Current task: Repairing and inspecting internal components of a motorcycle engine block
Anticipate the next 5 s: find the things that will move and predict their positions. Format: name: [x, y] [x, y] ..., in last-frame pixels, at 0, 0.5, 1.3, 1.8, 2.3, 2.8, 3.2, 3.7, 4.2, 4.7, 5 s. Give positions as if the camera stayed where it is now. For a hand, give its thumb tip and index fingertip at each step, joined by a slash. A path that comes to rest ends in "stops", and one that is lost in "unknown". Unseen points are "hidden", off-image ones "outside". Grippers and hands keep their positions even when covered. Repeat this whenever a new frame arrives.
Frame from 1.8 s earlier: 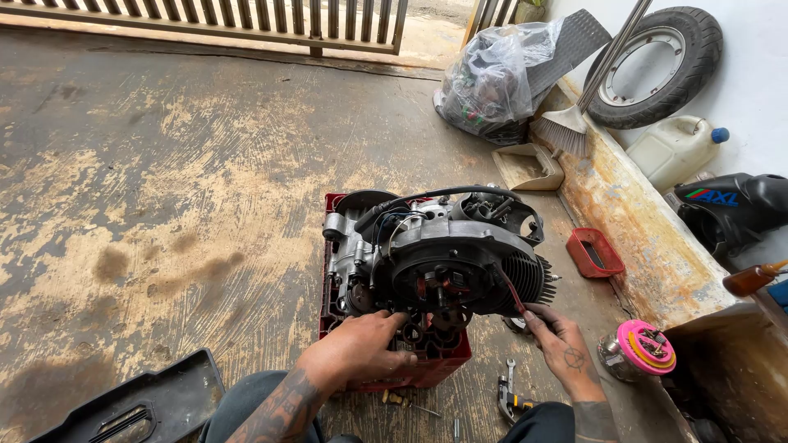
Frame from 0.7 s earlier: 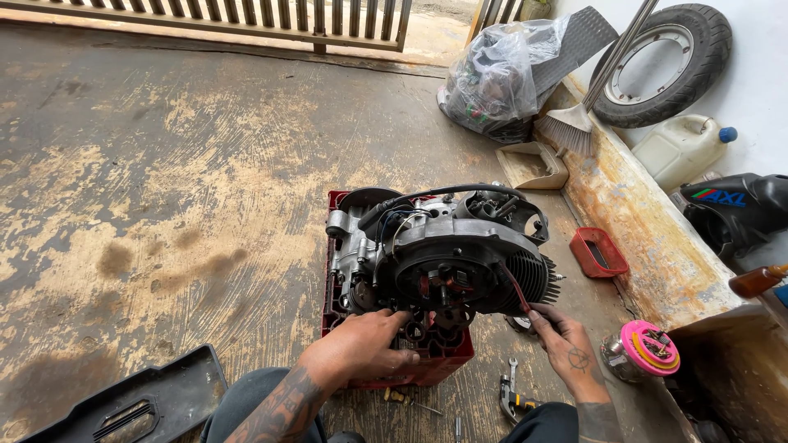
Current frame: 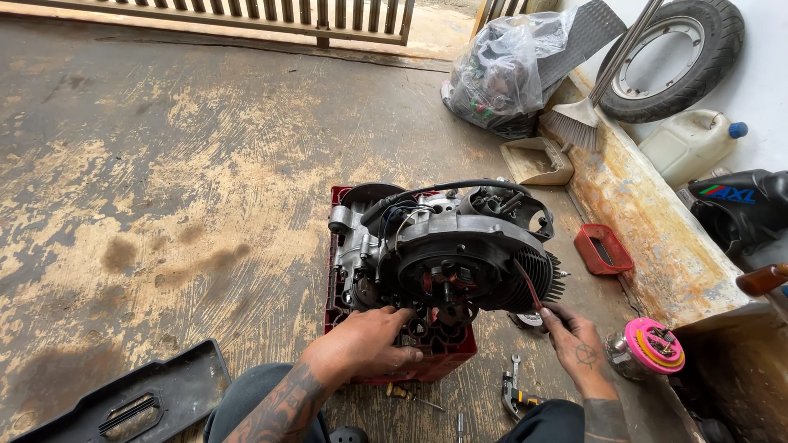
small red-handled brush: [531, 288] [533, 288] [533, 289] [529, 287] [524, 287] [517, 280] [521, 283] [517, 275] [499, 367] [485, 342] [486, 339]
left hand: [420, 355]/[412, 315] [420, 355]/[413, 314] [421, 356]/[415, 313] [421, 355]/[414, 314] [421, 357]/[413, 317] [419, 356]/[411, 314] [426, 339]/[423, 283] [431, 345]/[414, 283] [420, 344]/[407, 287] [394, 362]/[389, 300] [383, 386]/[375, 329]
right hand: [543, 310]/[535, 309] [544, 312]/[537, 308] [545, 311]/[537, 307] [541, 311]/[535, 304] [536, 311]/[532, 300] [530, 307]/[527, 292] [534, 301]/[535, 288] [530, 284]/[531, 274] [499, 323]/[501, 318] [520, 391]/[514, 387] [488, 369]/[478, 348]

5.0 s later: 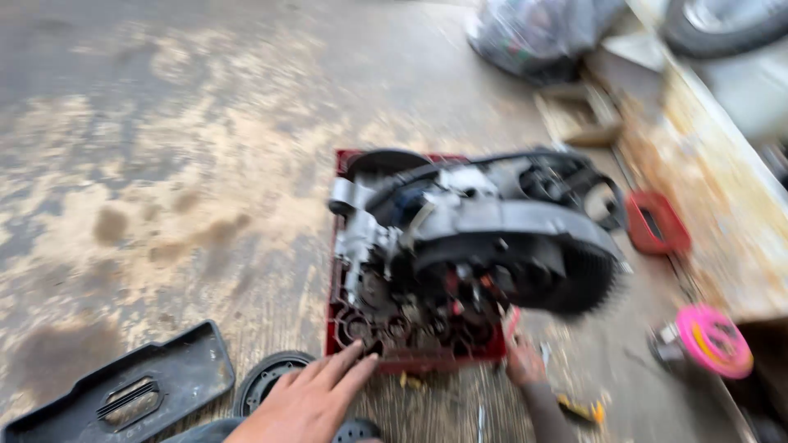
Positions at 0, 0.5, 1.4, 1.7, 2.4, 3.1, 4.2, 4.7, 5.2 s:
small red-handled brush: [511, 327] [491, 362] [603, 322] [572, 280] [581, 273] [577, 271] [574, 270] [597, 280] [558, 271]
left hand: [385, 439]/[377, 351] [360, 408]/[339, 340] [512, 427]/[500, 313] [512, 377]/[478, 272] [497, 330]/[477, 253] [493, 338]/[483, 260] [487, 343]/[488, 263] [485, 348]/[487, 267] [481, 359]/[487, 268]
right hand: [513, 359]/[501, 335] [512, 366]/[492, 348] [612, 343]/[619, 344] [575, 290]/[565, 287] [596, 287]/[584, 283] [588, 285]/[585, 279] [588, 285]/[584, 280] [610, 295]/[613, 289] [566, 281]/[571, 276]

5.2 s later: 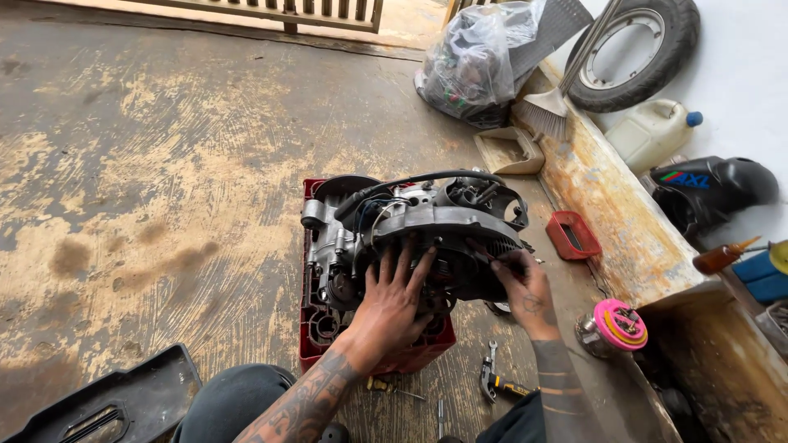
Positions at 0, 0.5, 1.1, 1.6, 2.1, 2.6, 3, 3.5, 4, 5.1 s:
small red-handled brush: [485, 256] [492, 254] [501, 266] [484, 264] [478, 267] [508, 288] [479, 268] [512, 281] [491, 275] [492, 269]
left hand: [430, 321]/[431, 248] [432, 320]/[427, 247] [437, 317]/[426, 249] [435, 317]/[424, 251] [435, 323]/[429, 255] [432, 327]/[429, 262] [426, 326]/[425, 262] [428, 329]/[428, 264] [423, 326]/[424, 264] [414, 325]/[417, 265]
right hand: [492, 263]/[496, 261] [497, 262]/[497, 260] [507, 275]/[507, 282] [485, 280]/[484, 283] [478, 282]/[476, 283] [516, 304]/[515, 301] [481, 283]/[480, 283] [518, 299]/[518, 297] [493, 291]/[494, 291] [496, 282]/[493, 277]

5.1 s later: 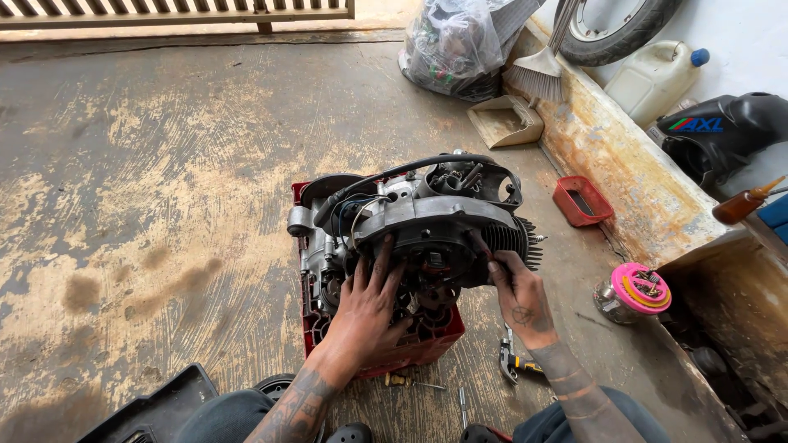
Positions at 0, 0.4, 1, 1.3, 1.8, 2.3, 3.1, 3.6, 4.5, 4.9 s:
small red-handled brush: [486, 252] [467, 247] [449, 246] [448, 246] [478, 243] [500, 259] [490, 247] [484, 241] [494, 246] [467, 241]
left hand: [411, 321]/[407, 259] [405, 316]/[402, 270] [402, 315]/[398, 275] [402, 315]/[395, 276] [399, 317]/[393, 276] [394, 320]/[393, 277] [423, 314]/[412, 247] [421, 313]/[411, 243] [412, 319]/[404, 253] [411, 318]/[402, 251]
right hand: [492, 266]/[490, 261] [472, 260]/[469, 254] [458, 260]/[457, 244] [459, 261]/[457, 247] [484, 255]/[481, 251] [506, 273]/[501, 270] [499, 263]/[495, 259] [492, 255]/[486, 248] [501, 261]/[501, 247] [479, 257]/[475, 246]

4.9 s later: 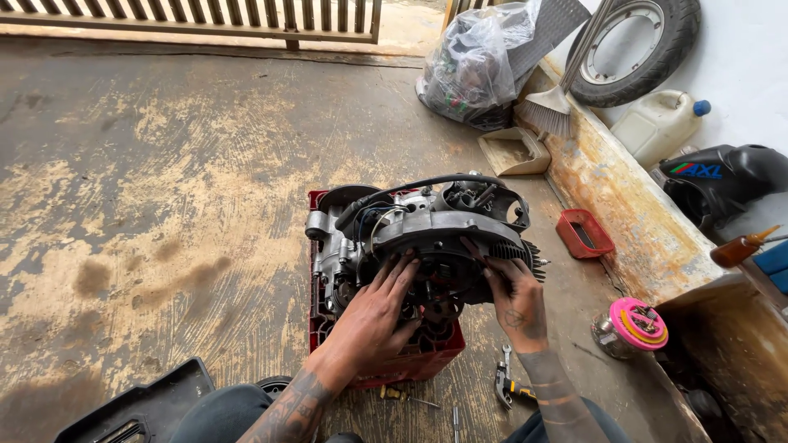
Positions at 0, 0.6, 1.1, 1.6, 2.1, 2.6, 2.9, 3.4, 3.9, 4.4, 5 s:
small red-handled brush: [478, 256] [469, 249] [504, 266] [503, 264] [500, 258] [499, 259] [495, 267] [491, 265] [499, 267] [493, 263] [472, 258]
left hand: [420, 323]/[417, 259] [418, 327]/[410, 261] [416, 340]/[409, 268] [418, 342]/[412, 270] [419, 341]/[412, 272] [423, 345]/[413, 275] [426, 347]/[415, 273] [422, 346]/[413, 274] [417, 347]/[410, 276] [434, 351]/[413, 277] [418, 350]/[409, 277]
right hand: [488, 272]/[485, 261] [482, 267]/[479, 254] [515, 282]/[513, 266] [512, 281]/[513, 268] [507, 276]/[508, 263] [504, 276]/[501, 268] [498, 280]/[492, 273] [492, 276]/[485, 269] [504, 282]/[499, 276] [495, 275]/[490, 269] [475, 267]/[470, 253]

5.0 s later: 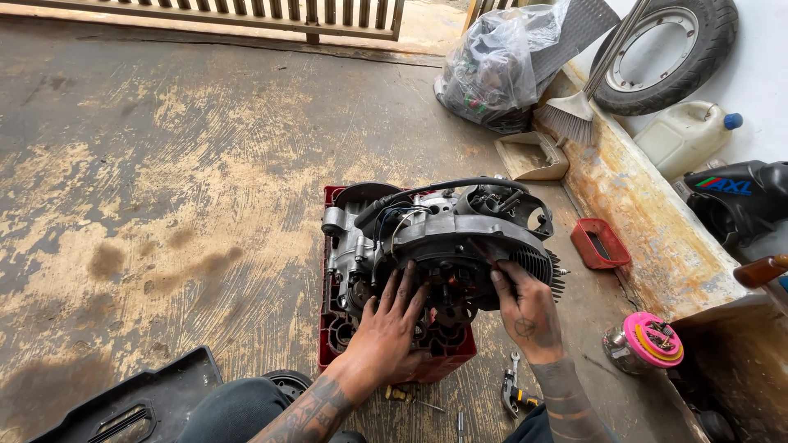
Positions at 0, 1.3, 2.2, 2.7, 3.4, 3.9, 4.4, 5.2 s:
small red-handled brush: [492, 265] [498, 264] [501, 261] [512, 271] [516, 270] [513, 273] [517, 296] [510, 286]
left hand: [432, 355]/[425, 280] [430, 287]/[448, 278] [419, 288]/[441, 280] [419, 295]/[445, 286] [444, 324]/[454, 301] [442, 326]/[450, 309] stops
right hand: [495, 274]/[491, 259] [505, 280]/[501, 274] [509, 272]/[508, 275] [515, 280]/[509, 282] [518, 280]/[514, 282] [511, 287]/[514, 304] [515, 317]/[516, 327] [507, 302]/[511, 316]

